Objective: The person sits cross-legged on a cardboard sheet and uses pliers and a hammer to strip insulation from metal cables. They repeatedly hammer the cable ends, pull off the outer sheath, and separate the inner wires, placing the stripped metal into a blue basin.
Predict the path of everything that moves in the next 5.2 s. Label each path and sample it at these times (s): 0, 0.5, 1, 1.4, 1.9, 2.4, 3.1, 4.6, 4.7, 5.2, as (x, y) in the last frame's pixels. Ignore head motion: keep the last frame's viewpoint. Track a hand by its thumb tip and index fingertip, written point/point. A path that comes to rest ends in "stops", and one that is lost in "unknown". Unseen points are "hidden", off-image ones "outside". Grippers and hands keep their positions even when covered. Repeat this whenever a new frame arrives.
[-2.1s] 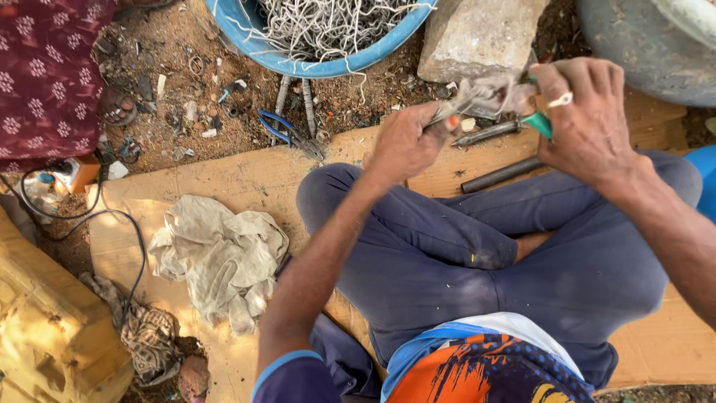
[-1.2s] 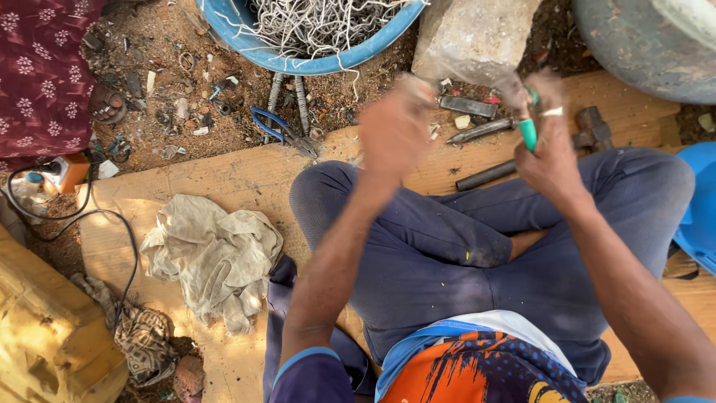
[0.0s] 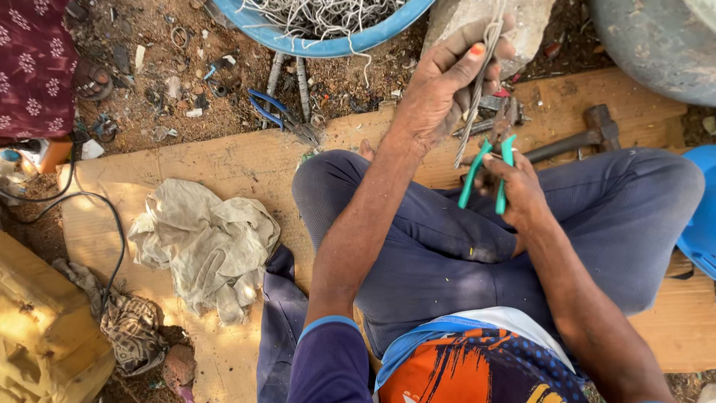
green-handled pliers: (496, 150) (413, 118) stops
metal hammer: (564, 146) (564, 146) (564, 146) (564, 146) (564, 146) (564, 146) (568, 152) (603, 62) (584, 65) (591, 56)
bundle of twisted silver wires: (482, 73) (483, 82) (475, 77) (487, 78) (469, 81) (458, 74) (461, 73) (481, 70) (481, 70) (487, 61)
left hand: (479, 49)/(500, 20) (490, 50)/(508, 29) (465, 36)/(475, 26) (442, 37)/(429, 22) (456, 102)/(457, 93) (442, 94)/(443, 86) (445, 96)/(448, 89) (458, 97)/(454, 106) (458, 94)/(456, 103) (471, 82)/(468, 89)
right hand: (485, 156)/(477, 153) (568, 77)/(560, 67) (493, 118)/(475, 113) (512, 117)/(499, 125) (545, 112)/(548, 101) (475, 149)/(486, 144) (533, 128)/(585, 140) (551, 77)/(583, 39) (544, 81)/(567, 41) (558, 81)/(586, 45)

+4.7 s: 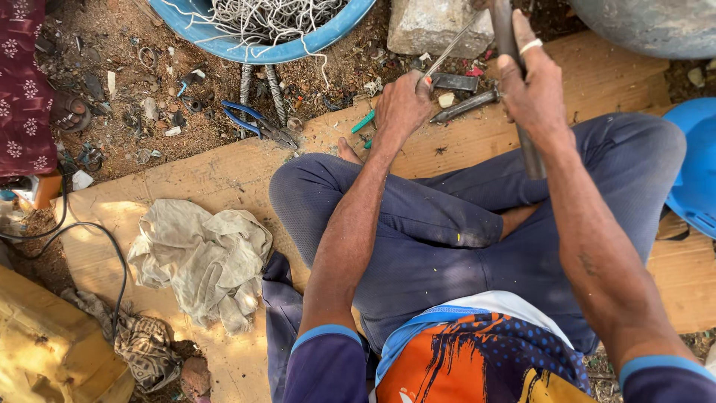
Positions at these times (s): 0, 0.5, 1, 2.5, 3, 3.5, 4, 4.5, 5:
metal hammer: (509, 54) (521, 47) (502, 33) (498, 64) (484, 66) (516, 52) (534, 50) (540, 103) (515, 116)
bundle of twisted silver wires: (445, 53) (451, 42) (453, 42) (439, 38) (435, 36) (433, 49) (429, 50) (429, 61) (513, 53)
left hand: (426, 80)/(425, 90) (437, 66)/(436, 74) (440, 61)/(442, 65) (425, 49)/(421, 45) (422, 47)/(421, 47) (416, 75)/(417, 68) (402, 86)/(405, 81) (410, 80)/(416, 84) (458, 99)/(465, 99)
right hand: (506, 58)/(524, 14) (520, 57)/(543, 16) (511, 45)/(532, 4) (497, 63)/(518, 19) (487, 73)/(507, 33) (512, 56)/(538, 18) (528, 39)/(519, 46) (532, 94)/(522, 107) (526, 59)/(517, 37)

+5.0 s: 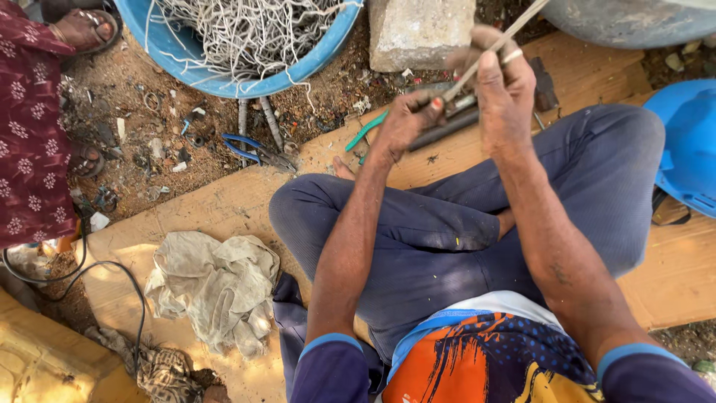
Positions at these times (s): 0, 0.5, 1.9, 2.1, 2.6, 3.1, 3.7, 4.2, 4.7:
bundle of twisted silver wires: (487, 56) (461, 84) (448, 106) (446, 107) (449, 113) (488, 113) (511, 121) (451, 85) (453, 80)
bent grey wire strand: hidden hidden hidden hidden hidden (417, 109) (367, 68) hidden hidden
left hand: (441, 104)/(449, 103) (456, 91)/(460, 64) (423, 68)/(425, 65) (423, 66)/(426, 71) (430, 69)/(429, 70) (391, 63)/(398, 62) (305, 9)/(313, 15) (410, 59)/(420, 64) (452, 88)/(453, 75)
right hand: (496, 60)/(486, 41) (456, 113)/(449, 104) (458, 124)/(454, 128) (457, 123)/(449, 127) (458, 108)/(450, 109) (534, 47)/(525, 63) (555, 56)/(544, 55) (473, 30)/(469, 5) (468, 75)/(454, 60)

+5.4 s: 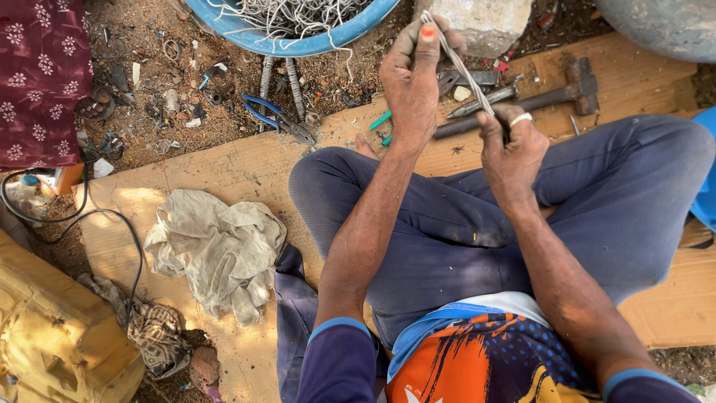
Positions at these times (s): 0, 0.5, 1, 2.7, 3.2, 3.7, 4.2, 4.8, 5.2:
bundle of twisted silver wires: (462, 69) (456, 82) (469, 80) (513, 70) (480, 86) (476, 86) (474, 87) (468, 92) (483, 89)
left hand: (433, 36)/(447, 26) (432, 30)/(450, 27) (457, 45)/(453, 43) outside/(420, 23) (461, 37)/(455, 48) (465, 46)/(459, 46) (464, 47)/(460, 50) (458, 43)/(450, 57) (478, 53)/(468, 58)
right hand: (480, 112)/(488, 111) (467, 155)/(454, 153) (481, 124)/(491, 118) (510, 114)/(510, 107) (494, 126)/(506, 110) (494, 130)/(497, 117) (494, 140)/(495, 126) (494, 142)/(496, 130) (497, 139)/(509, 124)

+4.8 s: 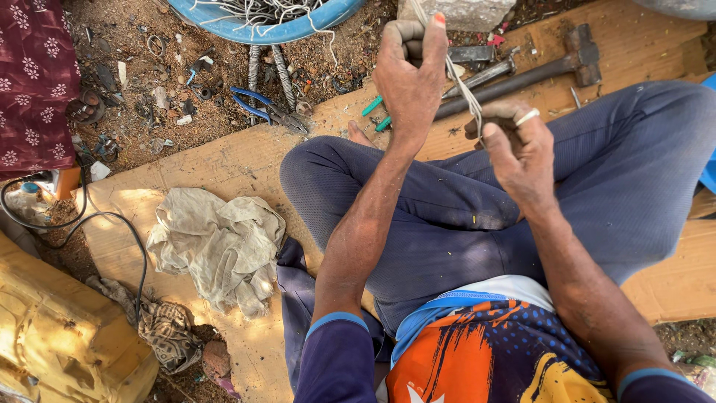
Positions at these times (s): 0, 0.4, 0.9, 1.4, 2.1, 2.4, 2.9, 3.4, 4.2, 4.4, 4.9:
bundle of twisted silver wires: (453, 74) (468, 70) (473, 80) (516, 61) (493, 57) (473, 54) (470, 55) (449, 49) (449, 48) (469, 33) (506, 60)
left hand: (438, 23)/(432, 39) (460, 32)/(451, 38) (472, 38)/(463, 37) (514, 86)/(509, 79) (486, 90)/(488, 75) (478, 79)/(480, 78) (482, 66)/(481, 87) (449, 70)/(454, 96) (450, 46)/(477, 45) (467, 47)/(468, 51) (468, 69)/(466, 69)
right hand: (483, 124)/(485, 112) (486, 121)/(498, 105) (484, 127)/(484, 114) (499, 112)/(505, 110) (502, 98)/(511, 97) (503, 90)/(504, 87) (485, 99)/(481, 84) (497, 110)/(508, 111) (466, 75)/(456, 77) (501, 53)/(497, 59) (546, 60)/(546, 37)

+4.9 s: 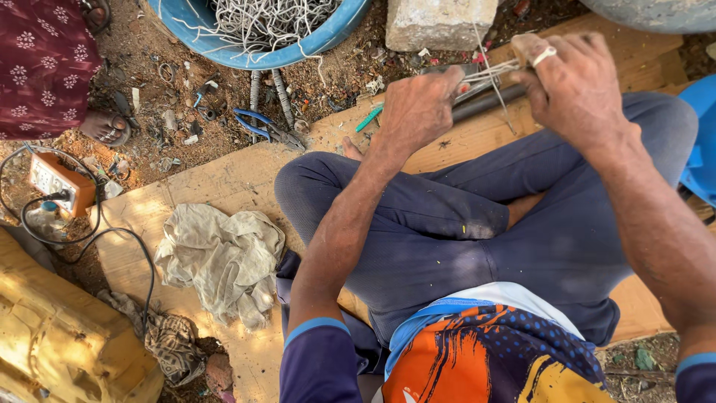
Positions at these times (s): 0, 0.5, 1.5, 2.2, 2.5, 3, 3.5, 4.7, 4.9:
bundle of twisted silver wires: (489, 76) (506, 59) (492, 92) (485, 97) (483, 93) (494, 79) (471, 89) (500, 93) (498, 93)
left hand: (454, 85)/(452, 86) (492, 88)/(492, 105) (472, 116)/(477, 99) (476, 109)/(469, 98) (472, 123)/(466, 121) (455, 82)/(451, 55) (438, 66)/(454, 77) (514, 110)/(515, 100) (511, 110)/(515, 97)
right hand: (524, 76)/(523, 55) (529, 38)/(518, 25) (575, 24)/(539, 29) (587, 26)/(541, 62) (555, 44)/(530, 87) (616, 30)/(563, 71) (508, 87)/(491, 113) (547, 90)/(493, 74) (543, 93)/(489, 76)

